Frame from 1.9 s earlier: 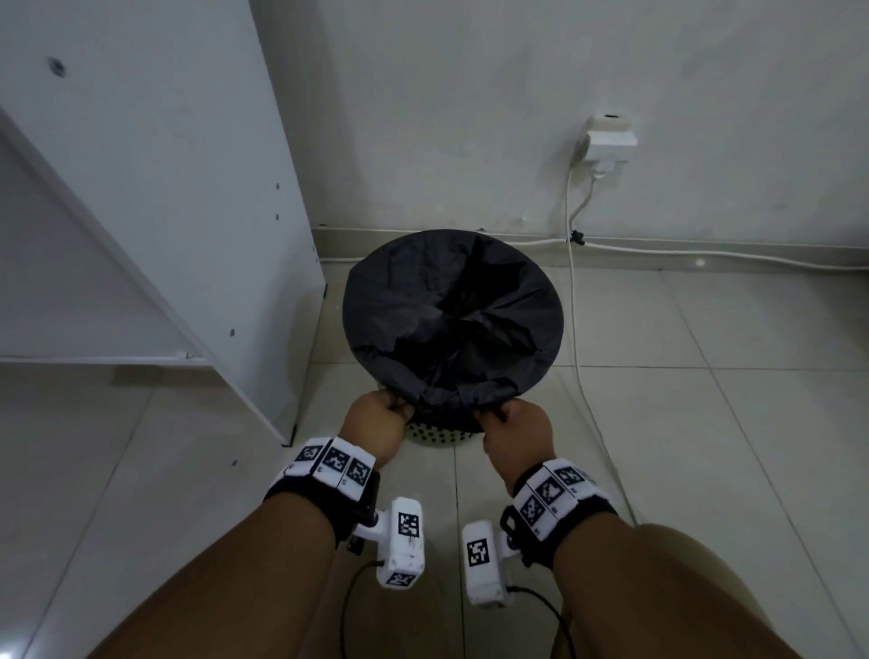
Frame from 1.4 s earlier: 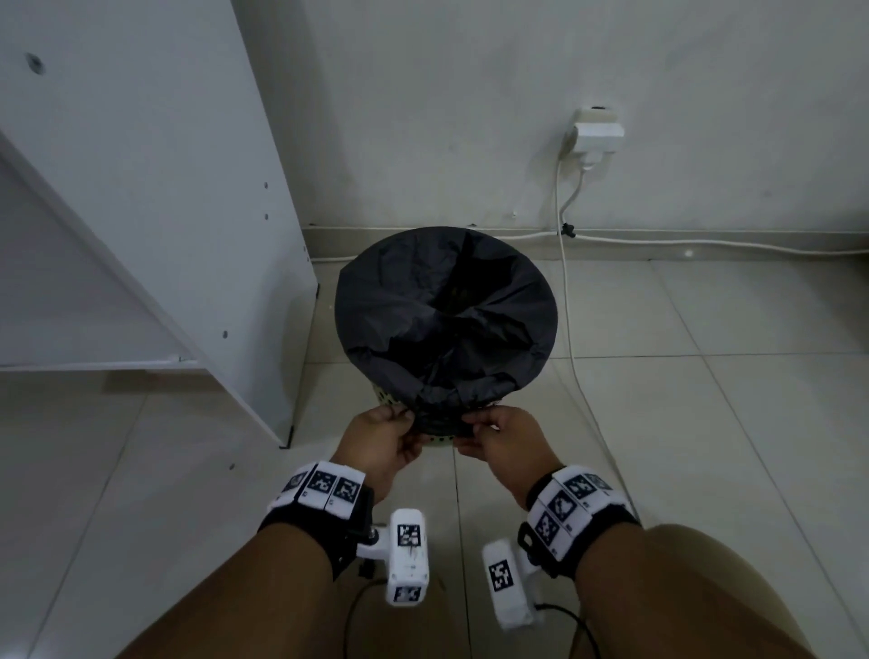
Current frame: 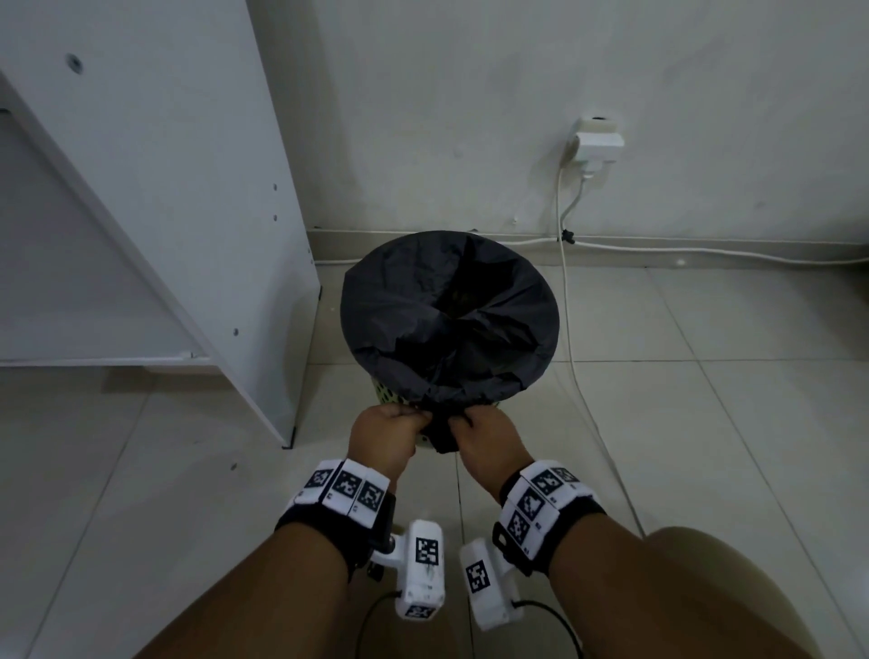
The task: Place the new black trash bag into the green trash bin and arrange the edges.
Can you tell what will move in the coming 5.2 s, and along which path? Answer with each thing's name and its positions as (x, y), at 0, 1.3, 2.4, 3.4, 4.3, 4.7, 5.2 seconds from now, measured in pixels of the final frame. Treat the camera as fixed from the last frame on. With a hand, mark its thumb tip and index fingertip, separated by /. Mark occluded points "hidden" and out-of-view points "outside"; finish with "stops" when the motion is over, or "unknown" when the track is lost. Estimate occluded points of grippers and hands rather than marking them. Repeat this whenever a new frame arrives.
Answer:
black trash bag: (449, 323) (443, 320) (442, 318) (442, 319) (433, 317) (438, 319) (446, 317)
left hand: (428, 415)/(430, 426) (431, 414)/(446, 408) (436, 420)/(445, 416) (438, 416)/(434, 418) (393, 405)/(393, 409) (385, 405)/(374, 393) (380, 388)/(382, 390)
right hand: (454, 419)/(462, 439) (435, 423)/(423, 425) (443, 416)/(435, 434) (444, 419)/(435, 423) (458, 405)/(469, 388) (451, 416)/(464, 397) (445, 409)/(458, 397)

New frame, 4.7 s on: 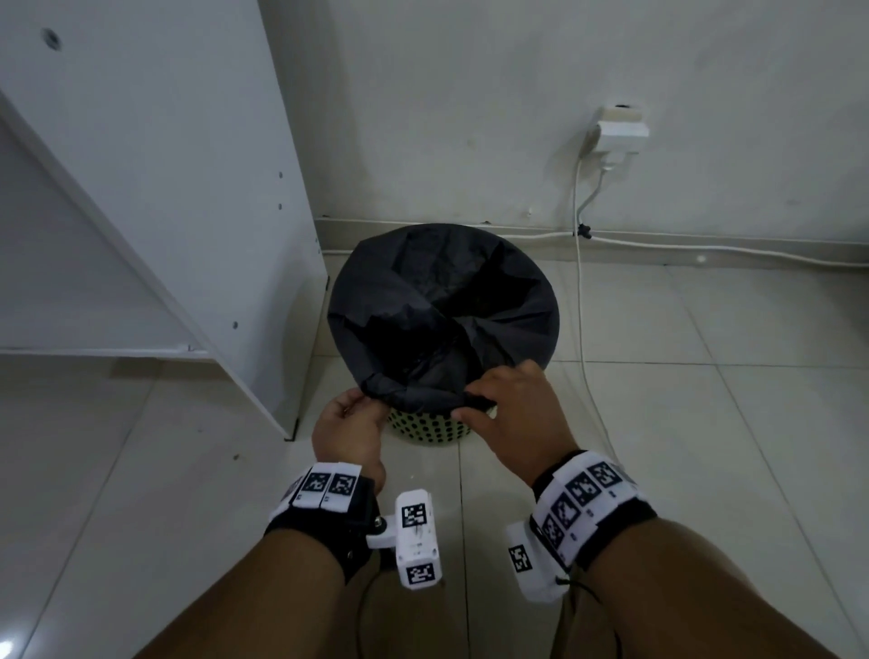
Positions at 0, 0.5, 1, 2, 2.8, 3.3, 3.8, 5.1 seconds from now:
black trash bag: (444, 317) (452, 315) (457, 310) (468, 311) stops
left hand: (387, 404)/(376, 391) (382, 387)/(384, 389) (399, 360)/(405, 393) (399, 353)/(390, 348) (405, 347)/(399, 358) (400, 346)/(401, 382) (406, 347)/(395, 348) (400, 346)/(406, 349)
right hand: (454, 419)/(469, 400) (448, 412)/(463, 399) (463, 406)/(467, 387) (469, 402)/(491, 403) (467, 395)/(490, 399) stops

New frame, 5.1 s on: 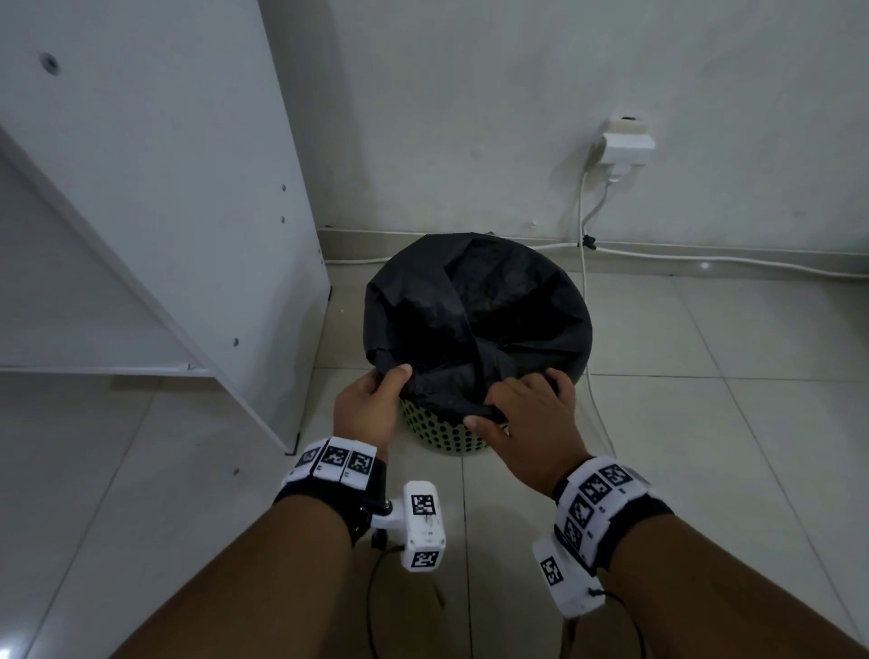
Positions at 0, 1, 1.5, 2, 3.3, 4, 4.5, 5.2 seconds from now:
black trash bag: (477, 325) (478, 327) (476, 325) (474, 331) (471, 334) (463, 333) (456, 334) (454, 334)
left hand: (403, 364)/(409, 366) (415, 361)/(411, 380) (410, 360)/(412, 375) (418, 382)/(418, 387) (421, 386)/(418, 383) (422, 388)/(418, 388) (421, 385)/(416, 387) (429, 391)/(426, 392)
right hand: (470, 415)/(494, 418) (470, 414)/(491, 418) (477, 402)/(488, 401) (536, 377)/(527, 392) (488, 413)/(490, 414) (482, 414)/(480, 411) (485, 414)/(487, 413) (474, 414)/(477, 413)

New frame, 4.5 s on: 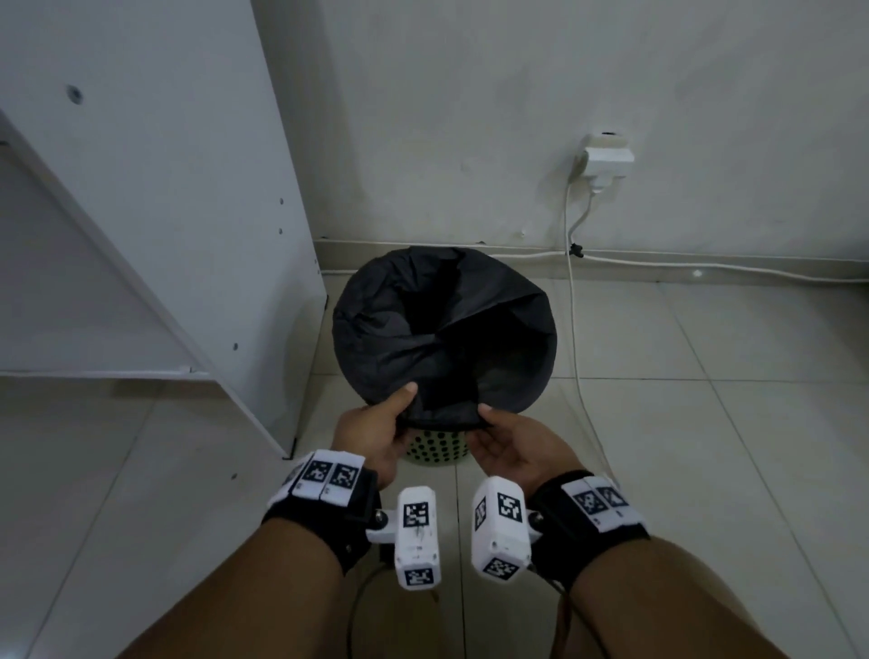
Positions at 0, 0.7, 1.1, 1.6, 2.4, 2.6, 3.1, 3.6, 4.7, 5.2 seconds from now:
black trash bag: (445, 337) (444, 337) (445, 332) (441, 340) (446, 348) (444, 347) (452, 359) (467, 403) (436, 429) (443, 430)
green perforated trash bin: (437, 443) (440, 444) (437, 437) (435, 447) (437, 455) (445, 455) (451, 437) (467, 439) (425, 447) (437, 449)
left hand: (413, 386)/(408, 389) (420, 391)/(417, 393) (394, 380)/(393, 375) (397, 394)/(392, 386) (384, 386)/(385, 390) (409, 395)/(408, 403) (397, 421)/(396, 417) (396, 419)/(373, 414) (306, 435)/(314, 399) (314, 434)/(322, 397)
right hand: (473, 413)/(475, 411) (463, 413)/(466, 412) (500, 391)/(496, 399) (495, 394)/(486, 409) (509, 396)/(499, 403) (500, 402)/(497, 399) (525, 405)/(519, 407) (569, 415)/(568, 401) (466, 361)/(463, 373) (422, 362)/(390, 366)

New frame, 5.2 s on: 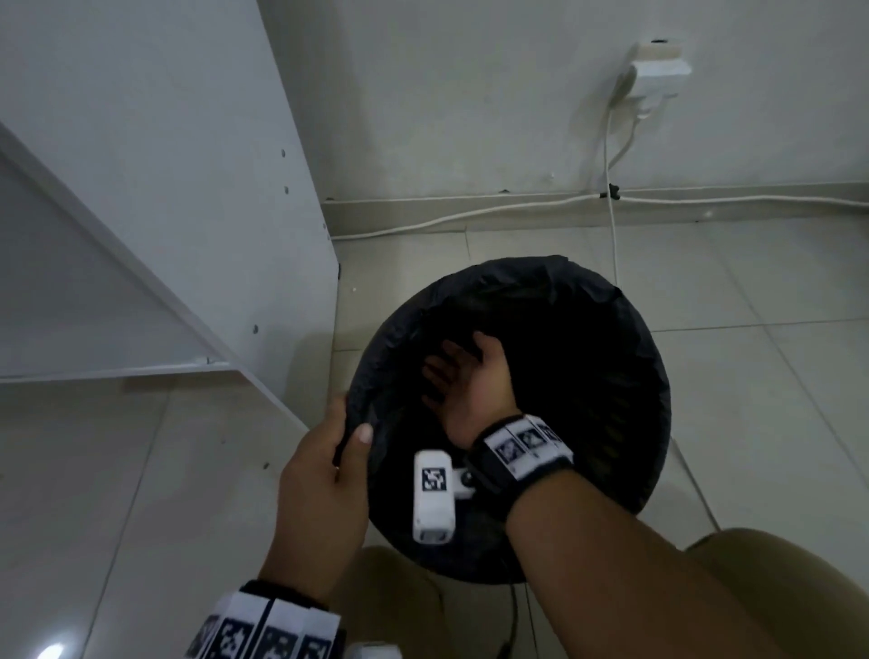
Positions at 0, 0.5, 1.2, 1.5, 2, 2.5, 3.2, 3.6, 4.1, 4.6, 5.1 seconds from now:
black trash bag: (508, 408) (485, 396) (496, 405) (495, 399) (499, 394) (495, 401) (497, 384) (477, 393) (471, 403) (462, 390) (486, 385)
green perforated trash bin: (511, 432) (492, 411) (496, 410) (495, 406) (498, 404) (499, 409) (512, 401) (499, 408) (503, 417) (502, 406) (502, 398)
left hand: (365, 425)/(366, 381) (354, 398)/(363, 358) (360, 399)/(355, 360) (356, 401)/(361, 359) (360, 404)/(363, 363) (362, 407)/(369, 367) (403, 374)/(365, 351) (452, 401)/(426, 371) (477, 413)/(443, 341) (520, 409)/(495, 381) (498, 328)/(493, 328)
right hand: (472, 330)/(431, 337) (497, 329)/(478, 335) (445, 357)/(461, 370) (428, 351)/(433, 367) (447, 300)/(412, 308) (441, 351)/(476, 361) (619, 335)/(615, 301) (617, 343)/(612, 304) (608, 346)/(603, 302) (607, 339)/(600, 296) (608, 319)/(600, 282)

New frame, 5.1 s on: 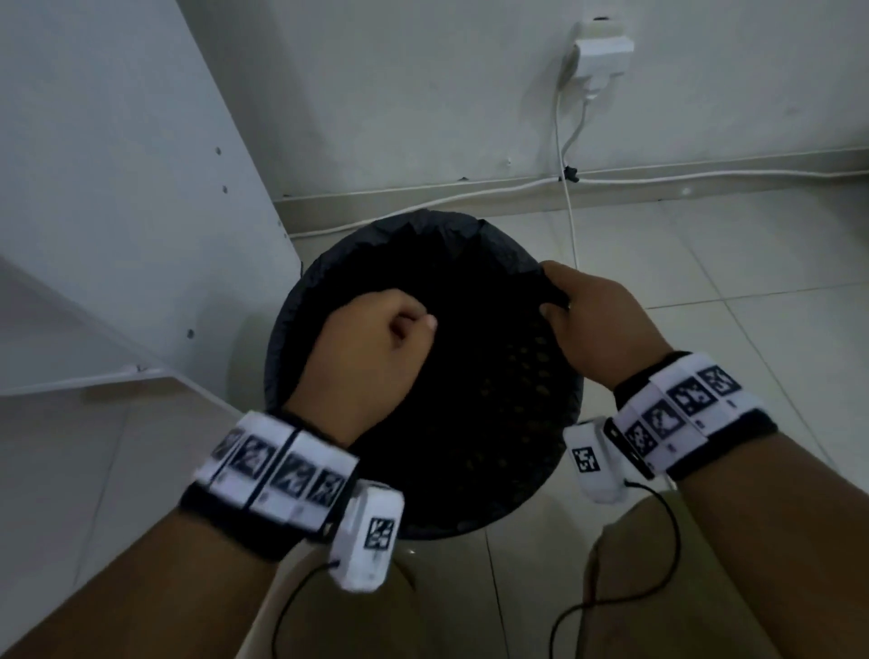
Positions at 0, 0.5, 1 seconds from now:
black trash bag: (432, 375) (424, 365) (391, 320)
green perforated trash bin: (448, 387) (428, 373) (393, 334)
left hand: (428, 317)/(426, 318) (283, 397)/(300, 405) (259, 337)/(271, 365)
right hand: (545, 303)/(538, 266) (529, 281)/(519, 255) (514, 355)/(505, 349)

